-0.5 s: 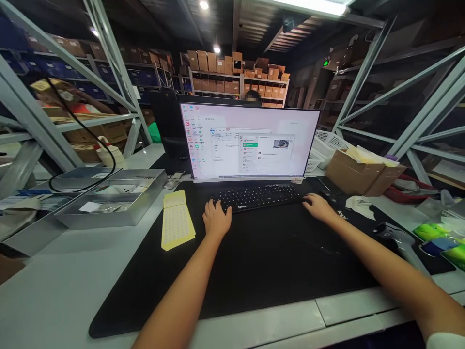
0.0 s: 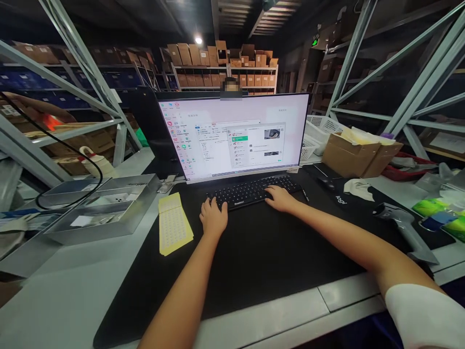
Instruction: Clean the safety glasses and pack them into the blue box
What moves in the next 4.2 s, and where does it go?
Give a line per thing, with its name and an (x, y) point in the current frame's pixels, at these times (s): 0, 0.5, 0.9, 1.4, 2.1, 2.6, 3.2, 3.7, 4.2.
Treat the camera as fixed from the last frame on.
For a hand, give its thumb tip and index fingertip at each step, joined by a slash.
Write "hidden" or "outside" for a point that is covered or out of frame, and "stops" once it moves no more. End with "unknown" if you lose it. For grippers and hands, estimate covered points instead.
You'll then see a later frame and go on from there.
right hand: (266, 199)/(264, 189) (293, 178)/(292, 177) (320, 181)/(324, 174) (320, 182)/(320, 177) (320, 181)/(320, 177) (318, 181)/(318, 177) (318, 181)/(317, 177) (326, 174)/(323, 169) (405, 131)/(414, 140)

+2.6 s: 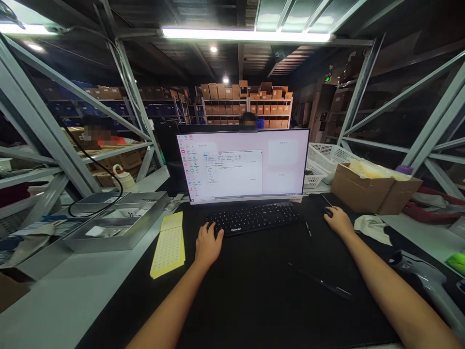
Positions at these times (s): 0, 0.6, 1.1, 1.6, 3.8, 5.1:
left hand: (218, 230)/(213, 224) (218, 230)/(213, 224) (220, 226)/(215, 220) (220, 230)/(217, 218) (185, 247)/(170, 241) (185, 253)/(175, 243)
right hand: (326, 213)/(326, 208) (326, 214)/(326, 208) (332, 207)/(329, 201) (419, 168)/(432, 179) (324, 210)/(332, 204) unknown

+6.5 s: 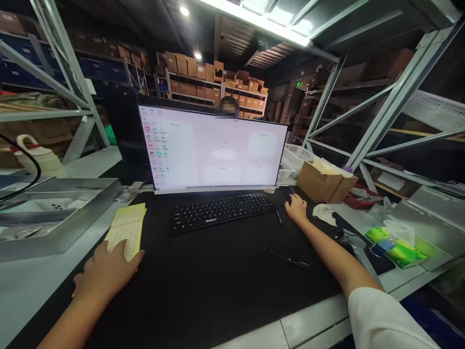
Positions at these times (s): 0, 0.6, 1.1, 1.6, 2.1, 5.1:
left hand: (135, 243)/(121, 243) (131, 276)/(123, 246) (118, 280)/(125, 254) (118, 284)/(120, 253) (125, 272)/(119, 252) unknown

